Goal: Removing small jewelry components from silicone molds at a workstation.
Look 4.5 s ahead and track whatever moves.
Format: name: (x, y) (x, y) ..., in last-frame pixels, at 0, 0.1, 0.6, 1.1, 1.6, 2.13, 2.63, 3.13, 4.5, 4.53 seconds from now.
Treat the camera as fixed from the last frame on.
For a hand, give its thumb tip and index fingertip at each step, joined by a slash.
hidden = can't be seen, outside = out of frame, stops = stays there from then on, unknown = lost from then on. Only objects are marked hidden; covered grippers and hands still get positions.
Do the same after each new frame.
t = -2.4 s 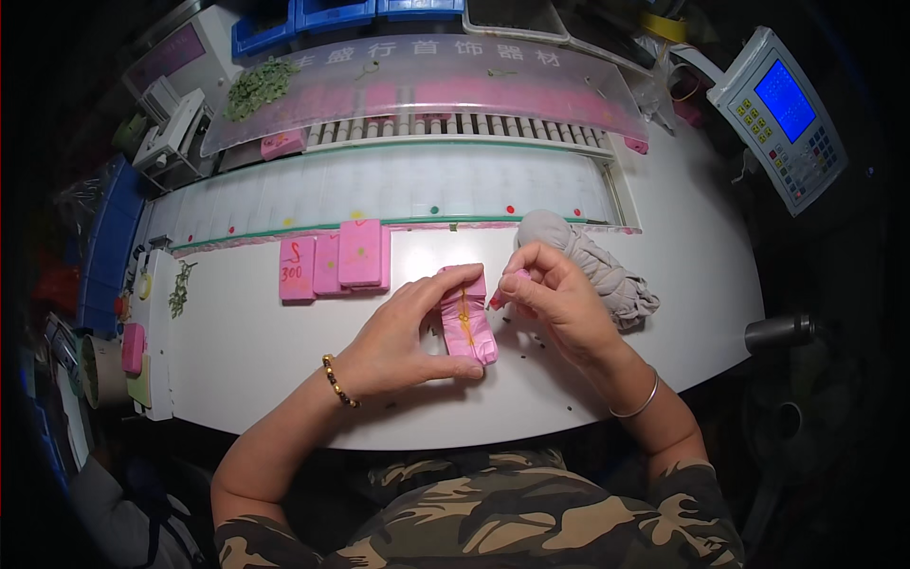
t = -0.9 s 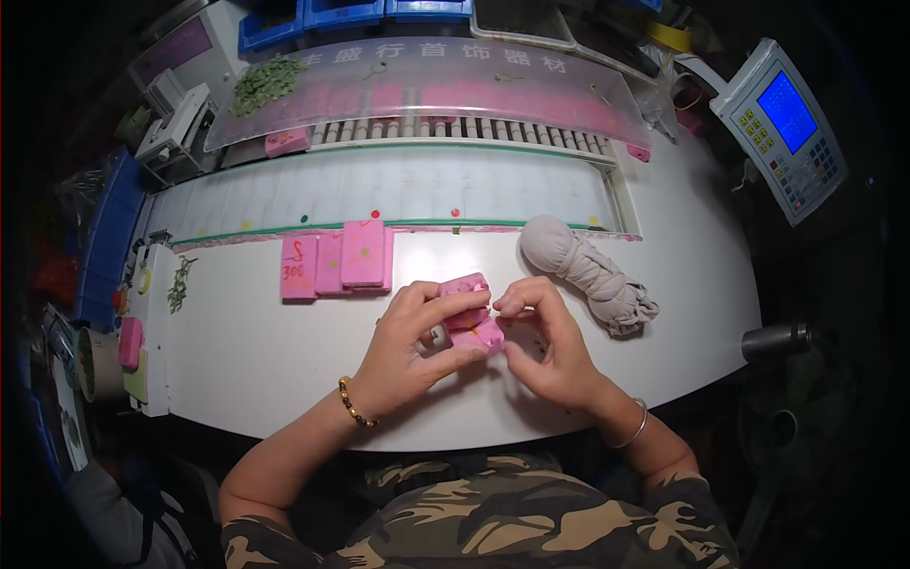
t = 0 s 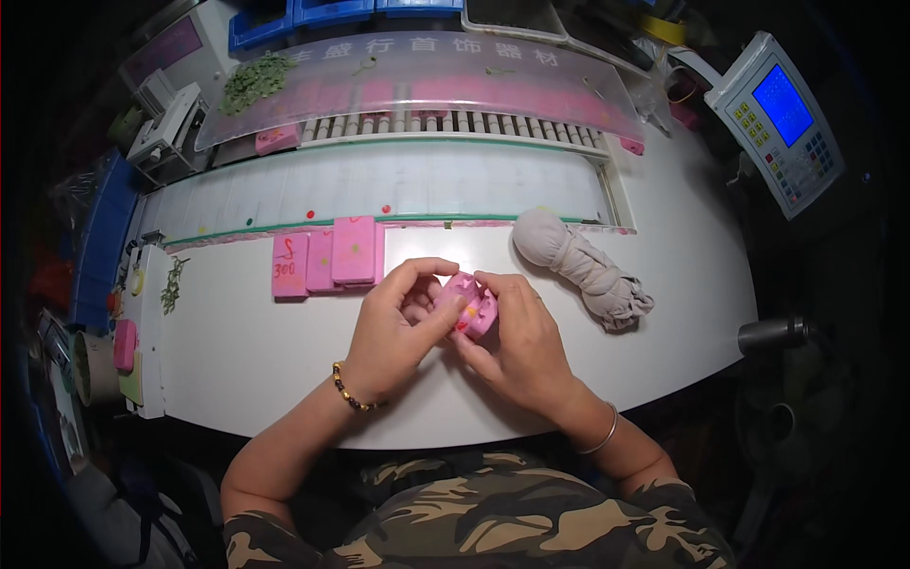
pink silicone mold: (471, 306) (471, 308) (473, 315) (482, 327) (483, 303) (128, 246) (161, 192) (132, 198) stops
pink silicone mold with yellow cavity: (354, 249) (354, 249) (354, 249) (354, 249) (354, 249) (354, 249) (354, 249) (361, 254) (395, 239) (403, 241)
left hand: (456, 306)/(453, 273) (454, 305)/(450, 272) (463, 316)/(457, 280) (473, 353)/(468, 304) (439, 300)/(430, 263) (321, 234)/(297, 209) (258, 181)/(235, 170) (304, 132)/(284, 133) (355, 199)/(355, 164) (357, 210)/(356, 177)
right hand: (459, 337)/(480, 278) (460, 337)/(483, 287) (459, 342)/(490, 290) (487, 355)/(483, 289) (500, 305)/(502, 274) (434, 298)/(440, 246) (375, 290)/(381, 210) (368, 293)/(370, 217) (399, 290)/(408, 205) (408, 291)/(420, 204)

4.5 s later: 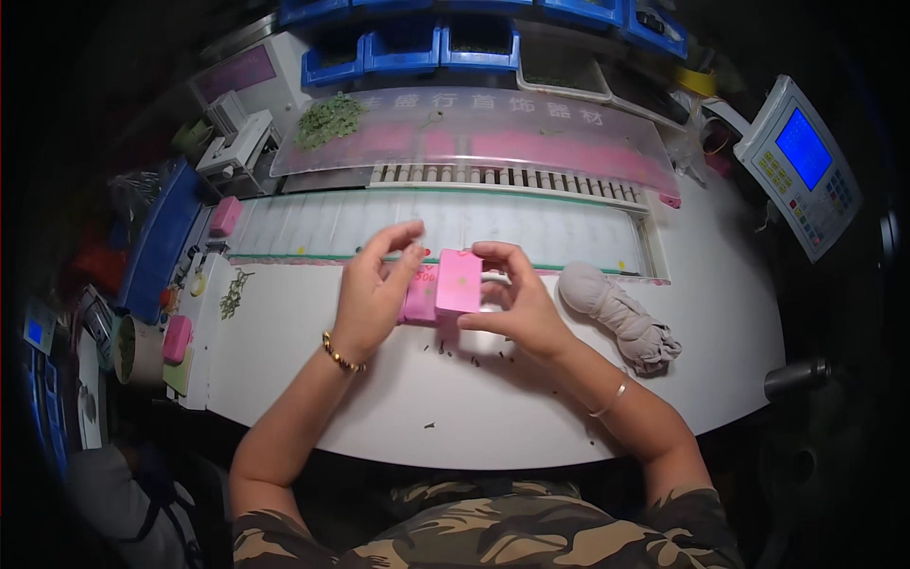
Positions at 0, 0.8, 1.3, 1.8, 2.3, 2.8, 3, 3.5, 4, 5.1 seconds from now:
pink silicone mold with yellow cavity: (459, 282) (494, 374) (520, 331) (521, 356) (491, 363) (497, 363) (474, 343) (497, 417) (505, 405) (506, 388)
green wax jewelry piece: hidden hidden (537, 316) (513, 354) (484, 348) (491, 350) (520, 355) (519, 338) (511, 334) (511, 323)
left hand: (419, 251)/(418, 221) (505, 417)/(521, 321) (523, 374)/(503, 315) (496, 318)/(527, 319) (474, 290)/(505, 322) (460, 299)/(477, 306) (443, 283)/(470, 304) (519, 352)/(527, 352) (513, 351)/(516, 338) (515, 335)/(514, 323)
right hand: (459, 326)/(474, 250) (499, 404)/(509, 345) (563, 316)/(556, 273) (531, 350)/(513, 312) (502, 372)/(548, 279) (503, 362)/(505, 339) (533, 367)/(548, 358) (537, 378)/(529, 370) (536, 351)/(529, 353) (525, 346)/(524, 344)

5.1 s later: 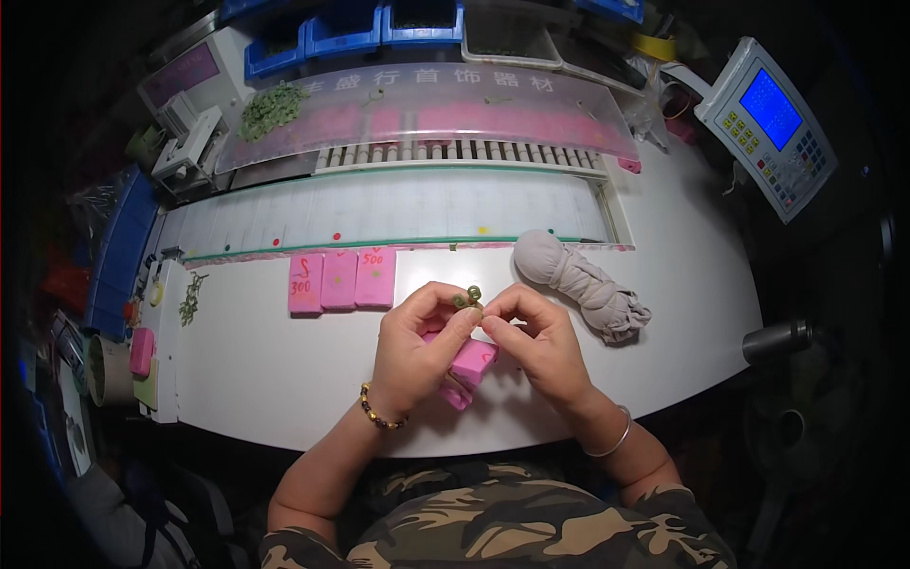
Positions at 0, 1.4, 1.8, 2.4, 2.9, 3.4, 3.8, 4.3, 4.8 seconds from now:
pink silicone mold with yellow cavity: (464, 368) (456, 364) (448, 370) (420, 293) (436, 301) (422, 292) (439, 305) (441, 320) (386, 284)
gray cloth powder pouch: (582, 283) (582, 283) (582, 283) (582, 283) (582, 283) (565, 276) (589, 229) (521, 305) (528, 300)
left hand: (472, 313)/(471, 300) (477, 310)/(477, 304) (474, 316)/(480, 312) (382, 232)/(431, 250) (400, 241)/(468, 257) (411, 227)/(451, 273) (419, 240)/(463, 283) (428, 239)/(470, 265) (347, 242)/(387, 211)
right hand: (484, 323)/(483, 321) (504, 301)/(505, 302) (512, 151)/(509, 151) (470, 354)/(448, 291) (465, 371)/(436, 349) (573, 297)/(566, 241) (601, 259)/(588, 204) (538, 328)/(494, 300) (539, 334)/(494, 300)

